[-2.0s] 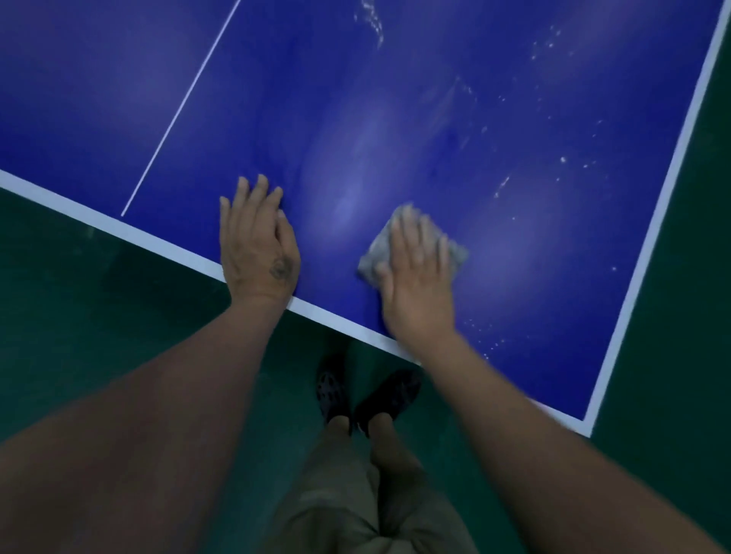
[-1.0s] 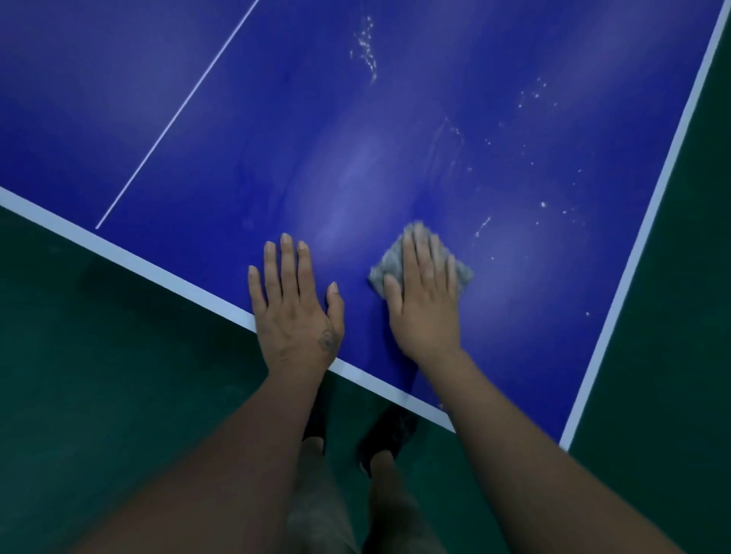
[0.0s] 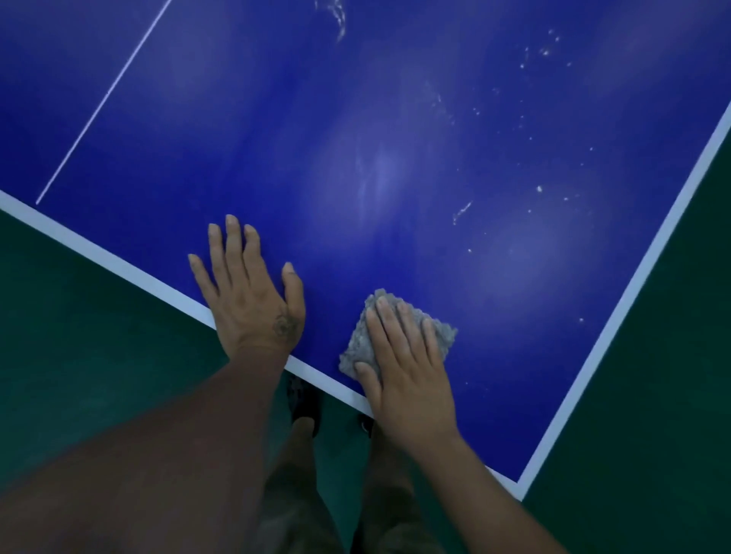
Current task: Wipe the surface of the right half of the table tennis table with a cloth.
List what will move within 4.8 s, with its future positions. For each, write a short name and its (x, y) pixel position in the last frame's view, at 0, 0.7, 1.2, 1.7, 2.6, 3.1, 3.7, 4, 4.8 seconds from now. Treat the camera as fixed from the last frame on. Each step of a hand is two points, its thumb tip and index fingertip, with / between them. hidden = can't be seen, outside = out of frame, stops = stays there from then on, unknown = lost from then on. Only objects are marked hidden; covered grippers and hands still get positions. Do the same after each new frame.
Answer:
small grey cloth: (397, 343) (383, 356) (521, 209) (464, 411) (546, 352) (600, 197) (535, 135) (536, 198) (510, 164)
left hand: (280, 263)/(235, 229) (279, 263)/(236, 228) (278, 262)/(235, 227) (290, 273)/(245, 242) (424, 327)/(374, 300) (419, 326)/(369, 302) (420, 330)/(372, 303) (423, 331)/(375, 302) (399, 301)/(371, 291)
right hand: (363, 361)/(379, 310) (350, 368)/(374, 320) (491, 206)/(523, 170) (431, 411)/(456, 368) (519, 372)/(524, 325) (570, 211)/(582, 162) (507, 151)/(508, 105) (522, 219)/(514, 166) (496, 192)/(483, 137)

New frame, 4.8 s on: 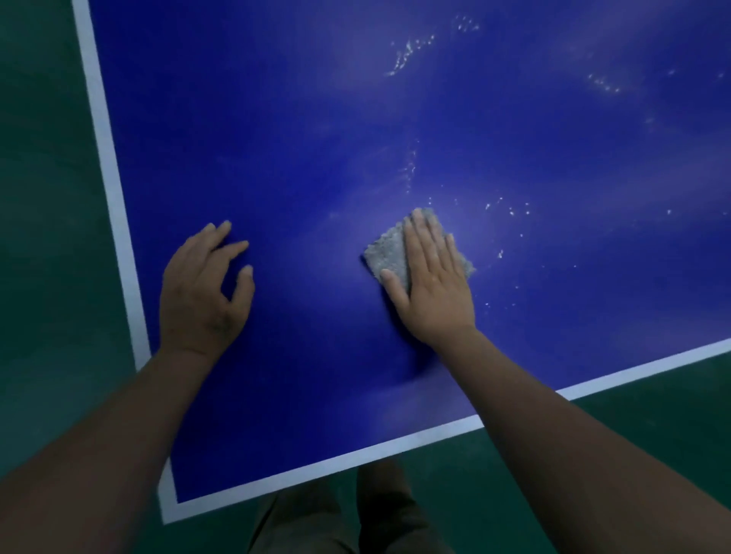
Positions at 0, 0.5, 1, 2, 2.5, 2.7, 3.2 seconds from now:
small grey cloth: (418, 257) (419, 248) (439, 151) (380, 171) (278, 120) (375, 104) (329, 108)
left hand: (241, 264)/(233, 240) (284, 218)/(260, 184) (274, 227)/(257, 187) (274, 229)/(237, 195) (276, 231)/(231, 201) stops
right hand: (391, 267)/(416, 222) (392, 253)/(417, 213) (411, 152)/(428, 117) (350, 180)/(356, 140) (247, 135)/(242, 93) (346, 110)/(354, 72) (295, 114)/(312, 67)

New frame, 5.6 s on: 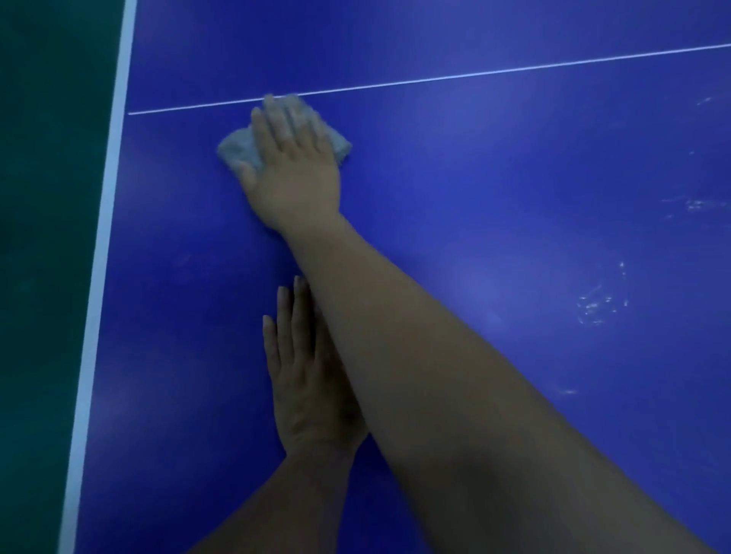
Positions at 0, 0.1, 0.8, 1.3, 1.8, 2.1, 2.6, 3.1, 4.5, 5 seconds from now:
small grey cloth: hidden (354, 125) (375, 214) (565, 168) (690, 186) (487, 295) (593, 275) (620, 325) (509, 532) (389, 319)

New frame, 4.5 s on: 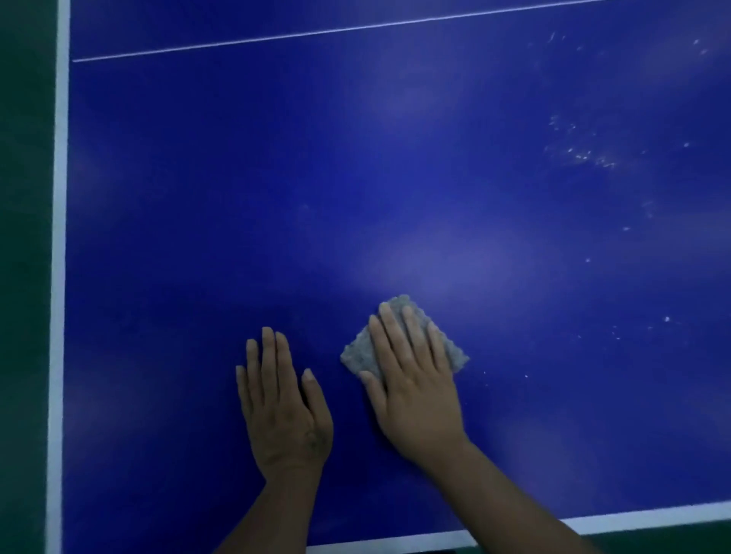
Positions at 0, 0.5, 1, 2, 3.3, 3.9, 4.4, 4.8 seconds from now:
small grey cloth: (404, 352) (312, 215) (487, 286) (391, 282) (556, 345) (500, 447) (447, 327) (636, 247)
left hand: (299, 374)/(271, 338) (294, 376)/(270, 340) (293, 374)/(270, 338) (286, 408)/(257, 372) (277, 414)/(253, 374) (277, 414)/(255, 374) (324, 391)/(288, 366) (433, 364)/(397, 333)
right hand: (370, 366)/(382, 317) (280, 234)/(289, 188) (451, 278)/(489, 246) (355, 277)/(388, 237) (518, 336)/(548, 301) (462, 455)/(468, 405) (410, 334)/(439, 285) (601, 247)/(635, 210)

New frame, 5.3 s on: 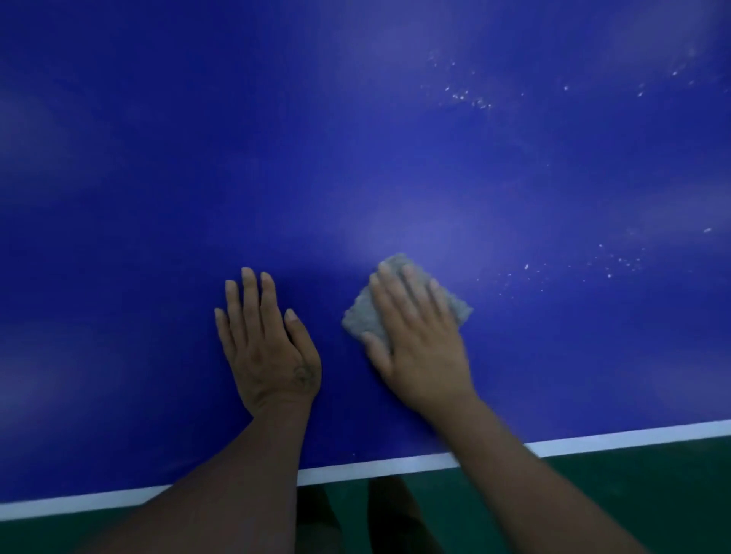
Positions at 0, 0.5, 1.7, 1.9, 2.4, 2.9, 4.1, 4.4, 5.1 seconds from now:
small grey cloth: (405, 312) (421, 318) (454, 352) (526, 279) (503, 244) (554, 199) (381, 102) (446, 52) outside
left hand: (280, 313)/(252, 279) (281, 314)/(254, 280) (285, 312)/(256, 277) (286, 312)/(258, 278) (346, 199)/(302, 177) (345, 193)/(298, 173) (339, 201)/(299, 177) stops
right hand: (371, 327)/(383, 277) (392, 313)/(424, 277) (420, 360)/(436, 312) (490, 280)/(515, 238) (465, 254)/(485, 211) (520, 206)/(542, 165) (346, 116)/(365, 67) (415, 58)/(439, 15) (330, 9)/outside

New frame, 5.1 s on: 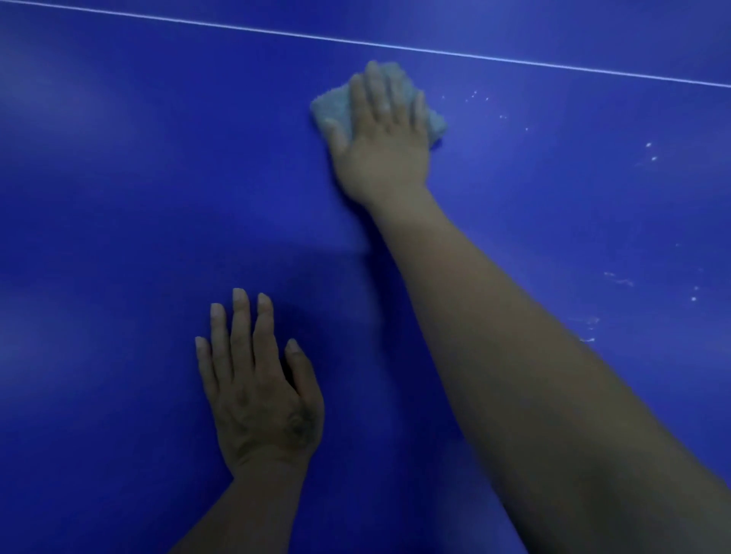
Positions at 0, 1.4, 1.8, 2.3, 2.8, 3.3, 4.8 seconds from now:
small grey cloth: (378, 114) (566, 183) (417, 215) (444, 238) (482, 244) (546, 295) (560, 390)
left hand: (286, 344)/(251, 300) (285, 343)/(251, 302) (285, 344)/(249, 302) (286, 344)/(250, 300) (285, 346)/(257, 311) (288, 344)/(256, 309) (374, 522)/(333, 460)
right hand: (336, 121)/(364, 76) (526, 162)/(581, 135) (376, 226)/(402, 179) (405, 234)/(448, 191) (439, 235)/(486, 199) (502, 300)/(528, 253) (515, 405)/(534, 348)

